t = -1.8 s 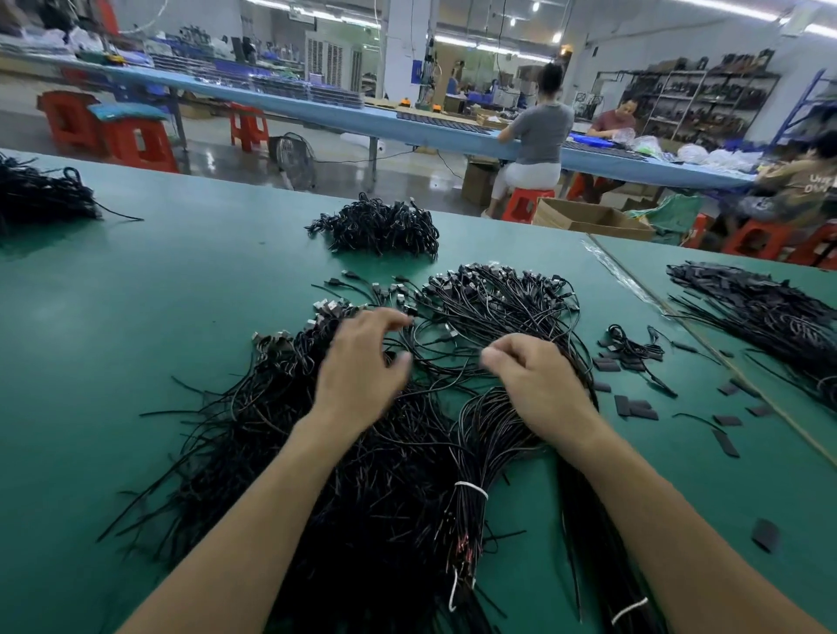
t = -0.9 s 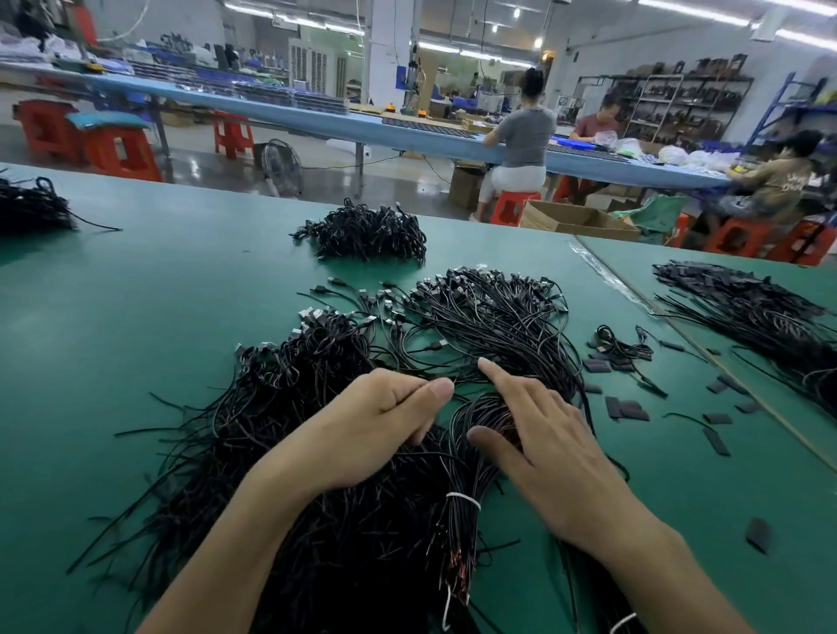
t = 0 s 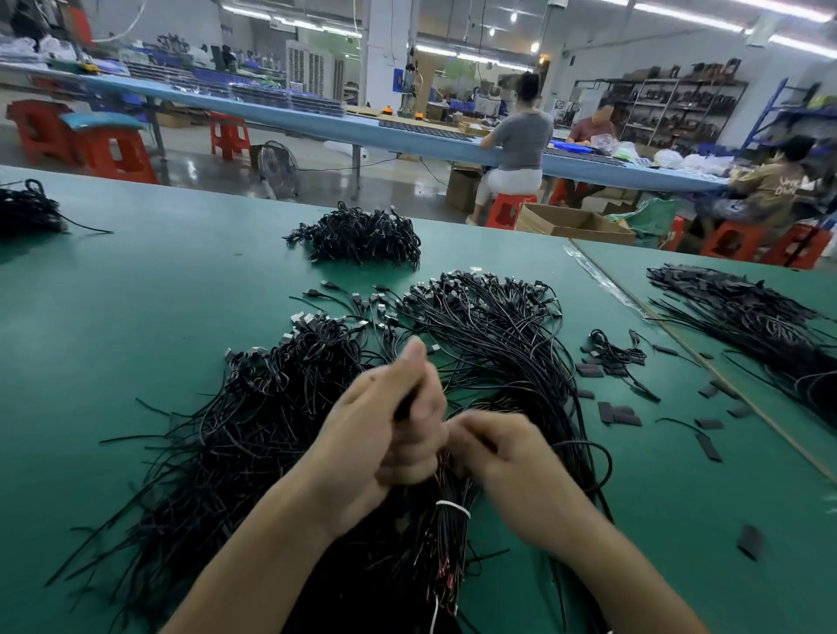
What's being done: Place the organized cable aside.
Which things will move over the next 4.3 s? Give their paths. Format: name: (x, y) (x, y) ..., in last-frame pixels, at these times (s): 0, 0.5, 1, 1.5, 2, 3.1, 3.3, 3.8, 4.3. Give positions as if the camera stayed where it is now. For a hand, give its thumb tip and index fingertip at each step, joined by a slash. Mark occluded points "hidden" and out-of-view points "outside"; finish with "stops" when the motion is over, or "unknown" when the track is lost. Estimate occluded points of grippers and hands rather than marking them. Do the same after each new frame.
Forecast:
black USB cable: (421, 412) (450, 424) (382, 408) (421, 443) (383, 435) (406, 412) (434, 430) (421, 481) (420, 450)
left hand: (426, 337)/(421, 419) (460, 374)/(457, 475) (356, 317)/(417, 328) (449, 382)/(440, 486) (420, 373)/(384, 430) (426, 368)/(460, 365) (458, 408)/(458, 468) (470, 424)/(412, 489) (443, 381)/(493, 423)
right hand: (433, 426)/(429, 462) (456, 406)/(469, 427) (421, 456)/(415, 488) (425, 430)/(439, 451) (470, 425)/(458, 452) (414, 479)/(420, 508) (430, 466)/(444, 481) (453, 455)/(460, 451) (423, 404)/(435, 408)

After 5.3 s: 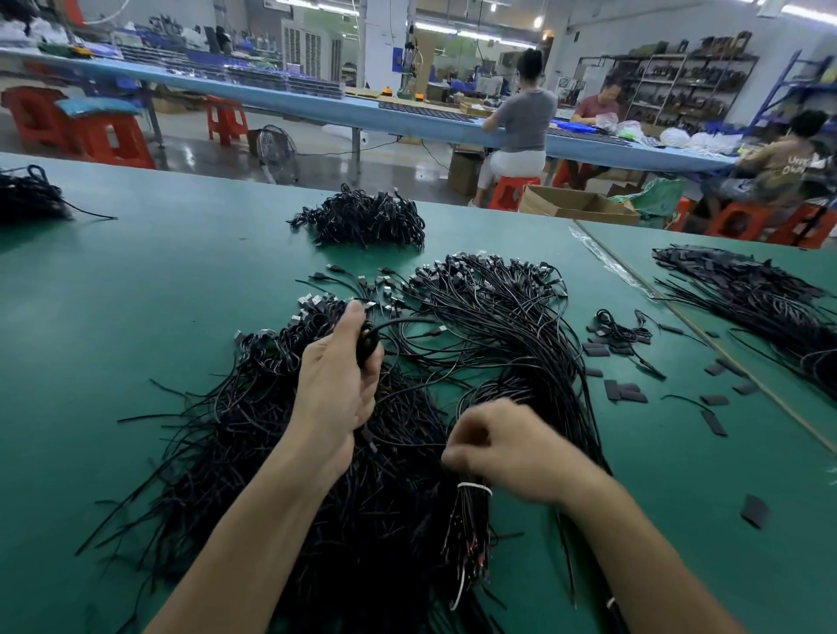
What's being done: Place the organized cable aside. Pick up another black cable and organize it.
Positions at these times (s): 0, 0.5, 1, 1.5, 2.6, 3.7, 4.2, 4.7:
black USB cable: (369, 348) (414, 371) (411, 367) (424, 416) (435, 414) (446, 419) (443, 353) (459, 380)
left hand: (361, 299)/(383, 367) (414, 325)/(455, 322) (407, 320)/(446, 378) (447, 351)/(443, 410) (470, 400)/(467, 394) (490, 376)/(458, 344) (418, 350)/(445, 345) (494, 407)/(446, 367)
right hand: (436, 453)/(443, 456) (422, 369)/(413, 366) (420, 409)/(413, 410) (427, 389)/(433, 397) (447, 375)/(455, 379) (470, 367)/(467, 383) (444, 378)/(445, 391) (468, 373)/(466, 389)

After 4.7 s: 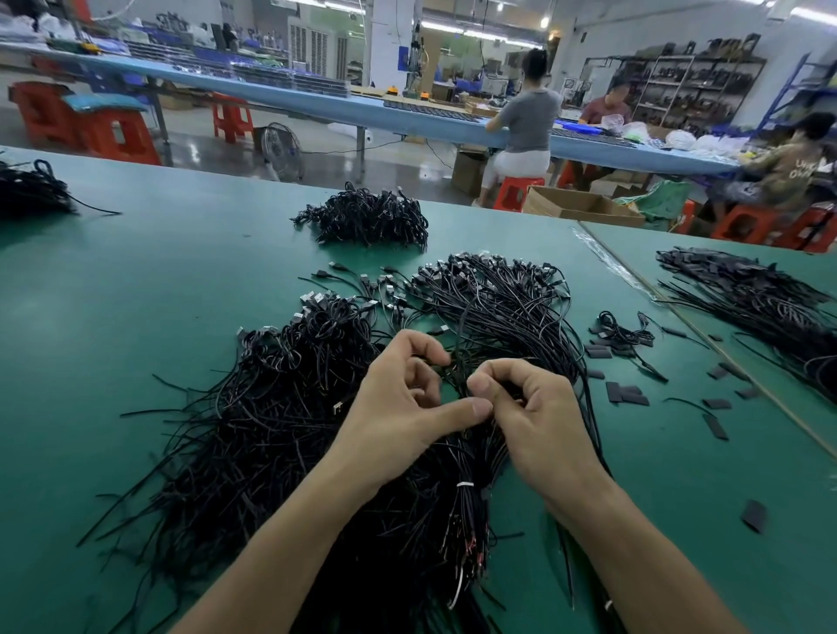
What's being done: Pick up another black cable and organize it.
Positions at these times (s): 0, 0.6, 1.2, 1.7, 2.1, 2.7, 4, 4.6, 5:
black USB cable: (460, 379) (447, 385) (308, 342) hidden hidden hidden hidden hidden hidden
black USB cable: hidden hidden hidden (412, 385) (401, 340) (454, 348) (457, 366) (418, 375) (462, 398)
left hand: (495, 407)/(447, 366) (429, 360)/(468, 369) (298, 356)/(299, 320) (381, 366)/(412, 306) (343, 311)/(337, 350) (386, 294)/(360, 353) (449, 352)/(425, 410) (428, 305)/(460, 369) (469, 356)/(471, 439)
right hand: (469, 373)/(466, 388) (455, 380)/(453, 391) (513, 386)/(514, 344) (430, 383)/(426, 413) (499, 333)/(485, 359) (531, 433)/(533, 438) (468, 353)/(465, 387) (429, 409)/(436, 442) (459, 377)/(470, 398)

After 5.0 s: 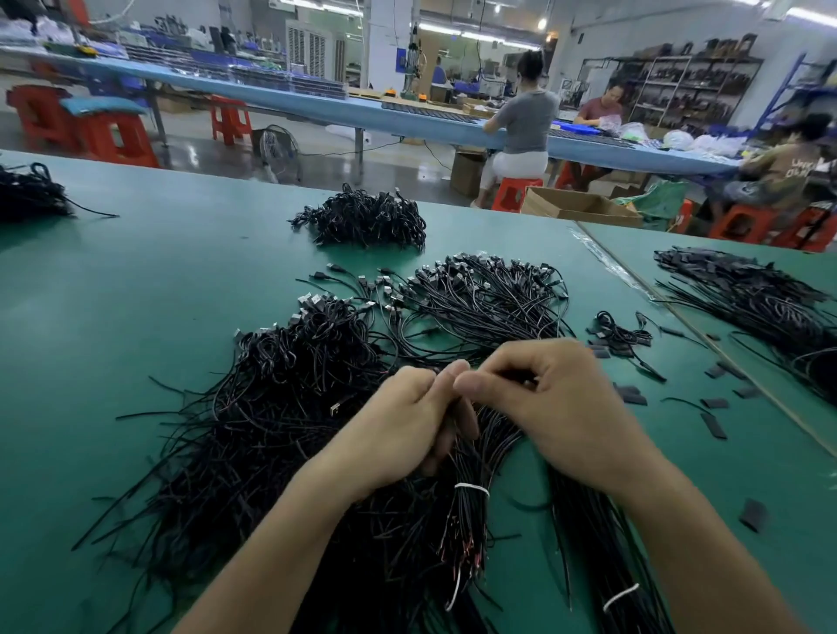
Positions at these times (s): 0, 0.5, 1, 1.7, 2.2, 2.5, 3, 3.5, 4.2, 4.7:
black USB cable: (458, 399) (399, 385) (421, 395) (451, 416) (439, 414) (429, 415) (390, 366) (381, 362) (429, 369) (384, 351)
left hand: (464, 356)/(467, 440) (395, 305)/(442, 317) (449, 330)/(431, 418) (470, 360)/(456, 463) (463, 342)/(435, 425) (446, 342)/(478, 383) (380, 304)/(410, 362) (368, 303)/(394, 367) (412, 319)/(452, 336) (371, 313)/(380, 337)
right hand: (454, 377)/(465, 399) (412, 416)/(426, 458) (453, 342)/(448, 374) (454, 394)/(468, 399) (455, 368)/(469, 377) (434, 358)/(451, 365) (404, 425)/(429, 428) (423, 435)/(439, 450) (472, 328)/(464, 337) (533, 339)/(528, 350)

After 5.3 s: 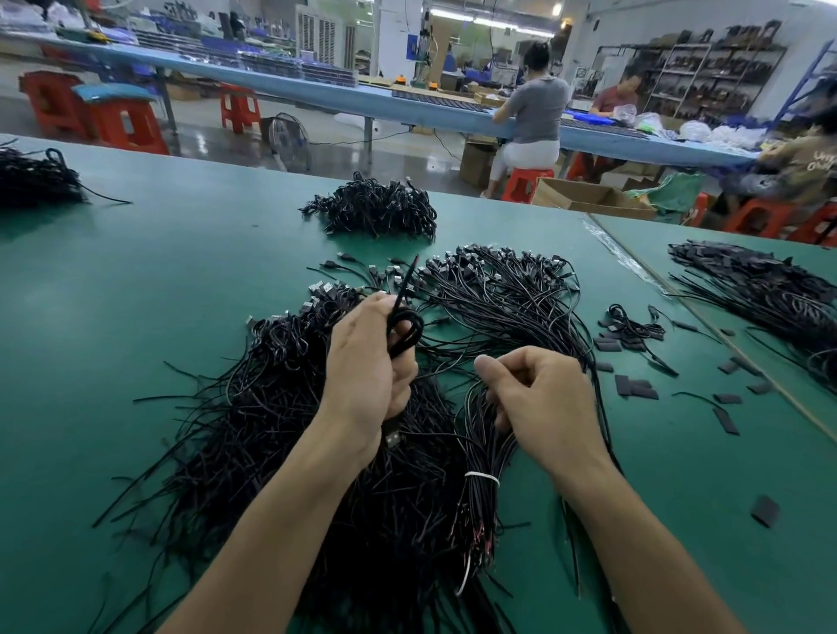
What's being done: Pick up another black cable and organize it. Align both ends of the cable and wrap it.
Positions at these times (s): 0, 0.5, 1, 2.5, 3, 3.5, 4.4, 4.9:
black USB cable: (403, 333) (439, 368) (444, 357) (445, 434) (462, 424) (466, 436) (475, 429) (477, 382)
left hand: (385, 304)/(398, 338) (436, 326)/(469, 359) (434, 313)/(488, 307) unknown
right hand: (480, 352)/(486, 375) (507, 323)/(508, 335) (466, 339)/(457, 343) (448, 413)/(444, 388) (457, 404)/(464, 412) (463, 422)/(467, 421) (487, 404)/(489, 397) (490, 357)/(501, 358)

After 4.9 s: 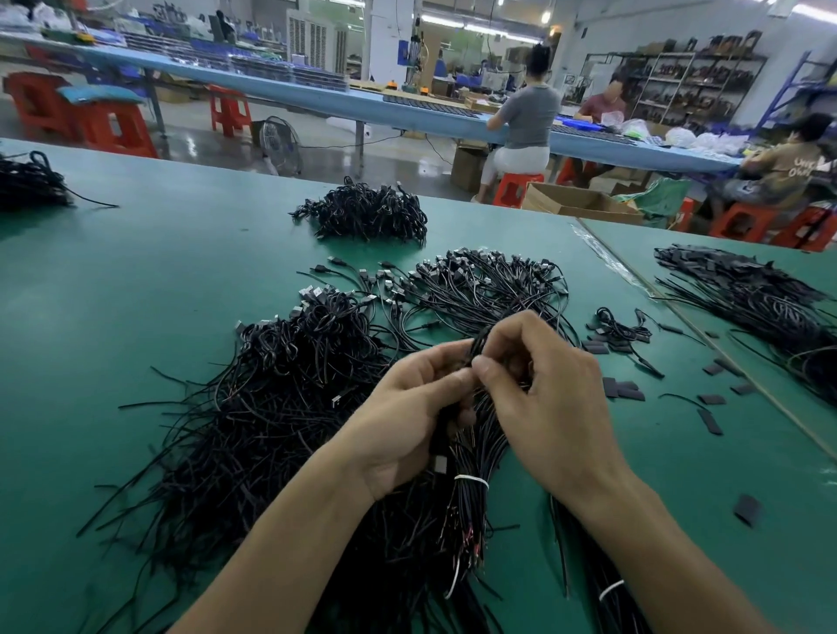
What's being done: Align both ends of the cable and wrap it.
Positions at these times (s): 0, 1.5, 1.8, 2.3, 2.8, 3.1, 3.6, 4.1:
black USB cable: (464, 386) (445, 374) (463, 382) (466, 349) (463, 357) (428, 359) (477, 388) (461, 354)
left hand: (478, 381)/(498, 356) (426, 357)/(445, 340) (487, 372)/(458, 340) (479, 386)/(442, 377) (444, 346)/(444, 339) (427, 308)/(455, 325) (476, 383)/(470, 343) (473, 387)/(458, 381)
right hand: (478, 360)/(487, 362) (444, 400)/(473, 394) (473, 380)/(508, 373) (478, 358)/(513, 370) (476, 355)/(497, 370) (441, 390)/(469, 402) (463, 395)/(497, 399) (459, 361)/(485, 361)

